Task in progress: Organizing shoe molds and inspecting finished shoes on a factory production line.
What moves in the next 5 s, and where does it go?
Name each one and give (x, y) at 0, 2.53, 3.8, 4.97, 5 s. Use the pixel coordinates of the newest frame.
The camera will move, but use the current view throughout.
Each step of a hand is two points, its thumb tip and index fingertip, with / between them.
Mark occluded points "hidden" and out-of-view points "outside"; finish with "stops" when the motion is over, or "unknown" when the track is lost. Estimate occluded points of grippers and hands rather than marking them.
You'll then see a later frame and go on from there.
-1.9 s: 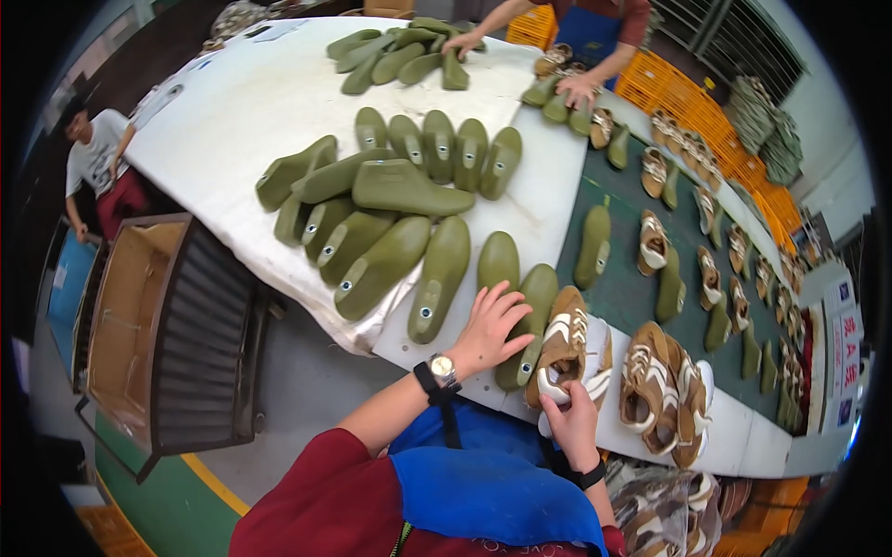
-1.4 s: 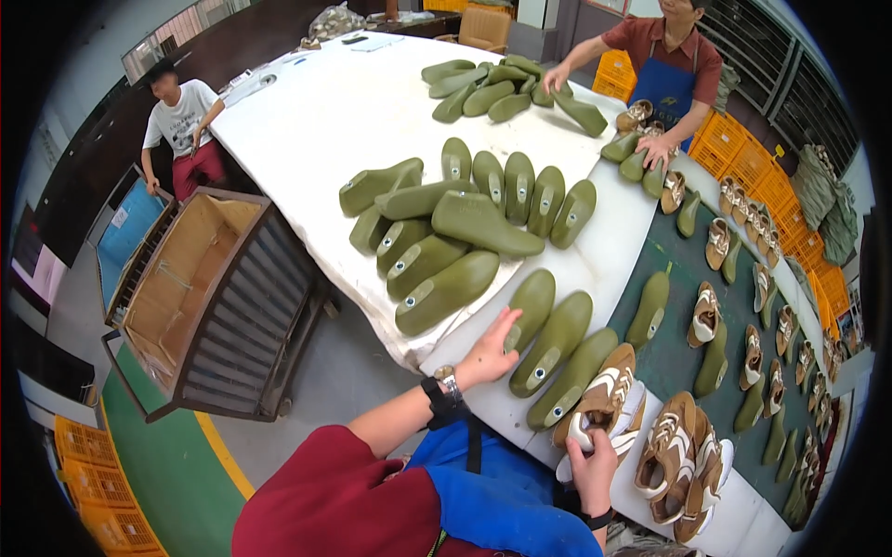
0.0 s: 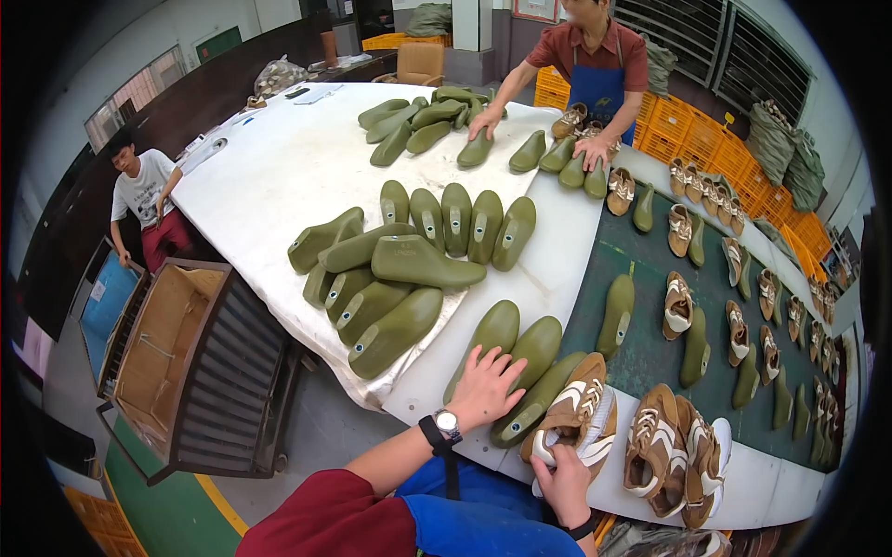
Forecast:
brown sneaker with white stripes: (569, 408) hidden (568, 406) (687, 310) (684, 292)

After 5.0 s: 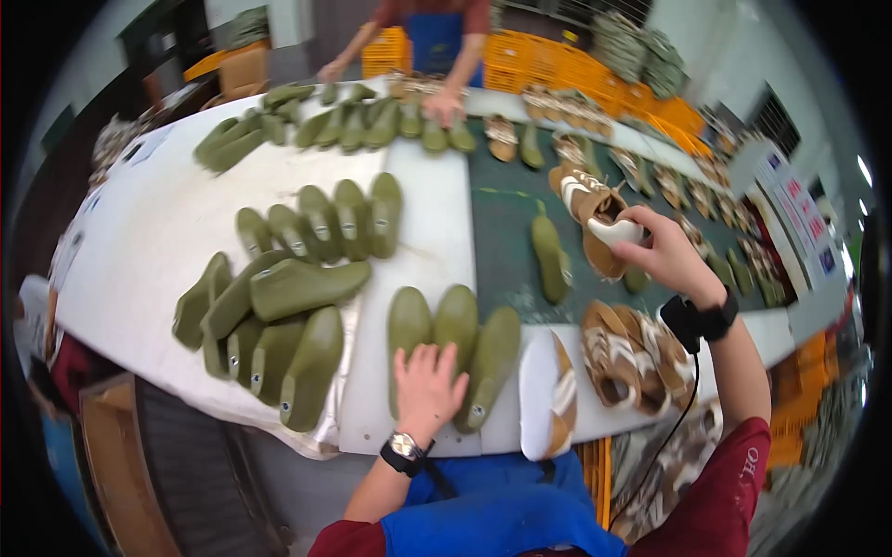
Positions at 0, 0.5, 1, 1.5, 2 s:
brown sneaker with white stripes: (592, 216) (514, 201) (521, 206) stops
right hand: (624, 253)/(626, 232) (518, 223)/(521, 208) (514, 254)/(506, 237) (615, 460)/(597, 439) (567, 452)/(576, 419)

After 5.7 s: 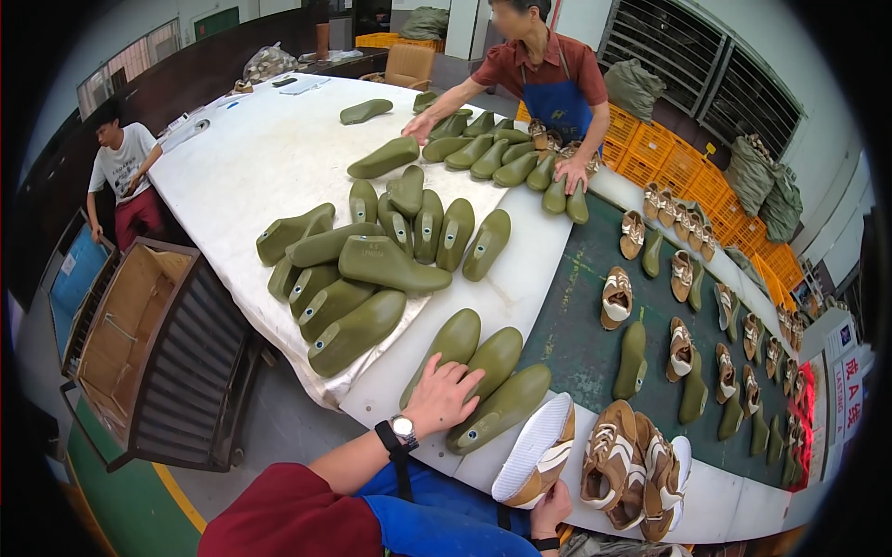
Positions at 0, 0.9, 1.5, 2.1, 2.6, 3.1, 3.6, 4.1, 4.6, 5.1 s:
brown sneaker with white stripes: (535, 450) (528, 453) (513, 429) (526, 394) (546, 408) (543, 434) (546, 424) (547, 416) (528, 394) (438, 326)
green plastic shoe mold: (499, 408) (499, 408) (499, 408) (499, 408) (499, 408) (499, 408) (499, 408) (499, 408) (510, 405) (522, 402)
right hand: (547, 489)/(550, 483) (542, 483)/(546, 479) (514, 451)/(536, 430) (495, 463)/(535, 425) (535, 457)/(549, 430) (517, 475)/(507, 462) (556, 460)/(591, 445) (563, 453)/(591, 434) (538, 430)/(560, 412) (463, 430)/(477, 413)

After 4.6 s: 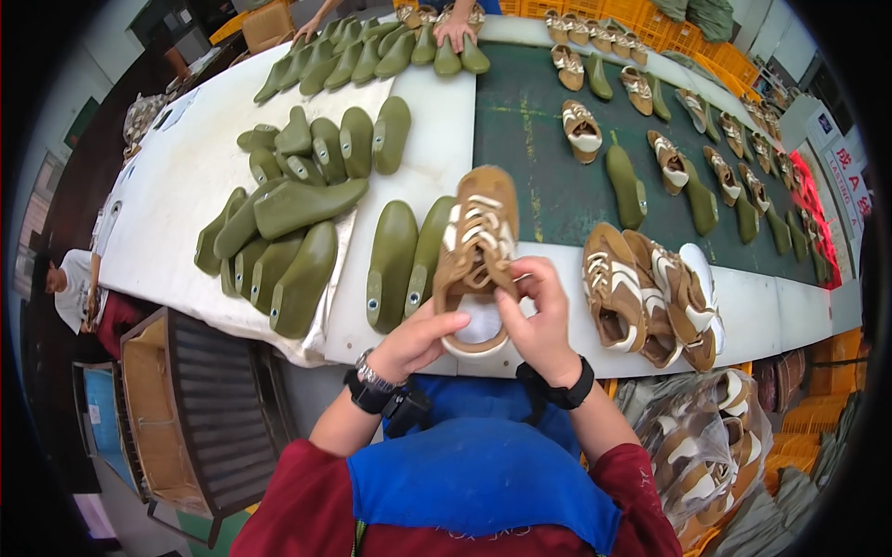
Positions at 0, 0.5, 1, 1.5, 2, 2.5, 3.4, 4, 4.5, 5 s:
brown sneaker with white stripes: (478, 256) (367, 233) (371, 234) (370, 237) (370, 237) (374, 235) (342, 215) (354, 222) (375, 251) (474, 237)
green plastic shoe mold: (491, 265) (482, 268) (545, 175) (548, 173) (545, 175) (564, 188) stops
left hand: (462, 311)/(466, 270) (373, 270)/(375, 248) (368, 270)/(368, 248) (359, 271)/(367, 252) (376, 283)/(370, 260) (383, 284)/(383, 260) (357, 266)/(384, 252) (364, 293)/(350, 246) (366, 255)/(379, 223) (387, 272)/(369, 239)
right hand: (502, 291)/(513, 261) (441, 324)/(448, 300) (525, 205)/(522, 206) (528, 214)/(523, 209) (528, 211)/(524, 208) (518, 219)/(512, 205) (374, 347)/(385, 331) (378, 360)/(395, 343) (385, 378)/(402, 358) (471, 300)/(482, 270)

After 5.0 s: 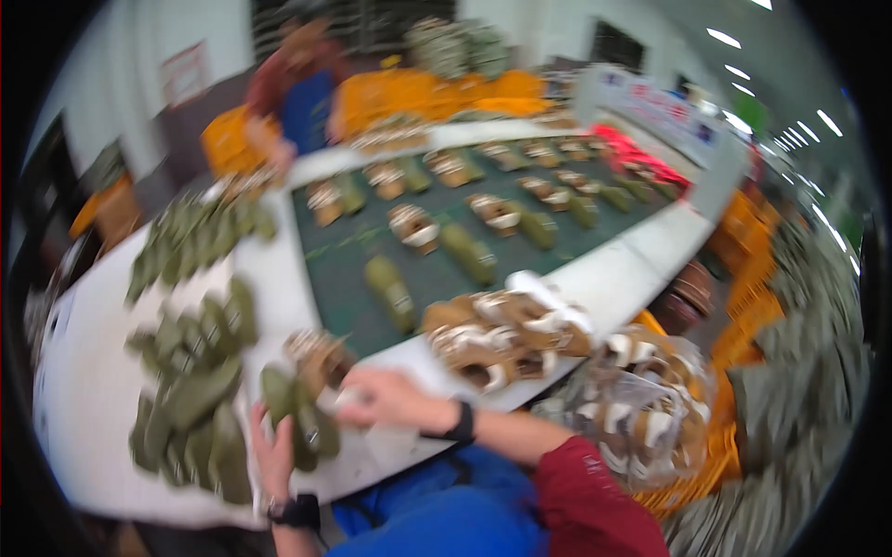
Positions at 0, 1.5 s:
brown sneaker with white stripes: (323, 368) (318, 264)
green plastic shoe mold: (283, 411) (339, 390)
green plastic shoe mold: (318, 425) (359, 368)
left hand: (284, 423)/(260, 402) (333, 412)/(323, 392)

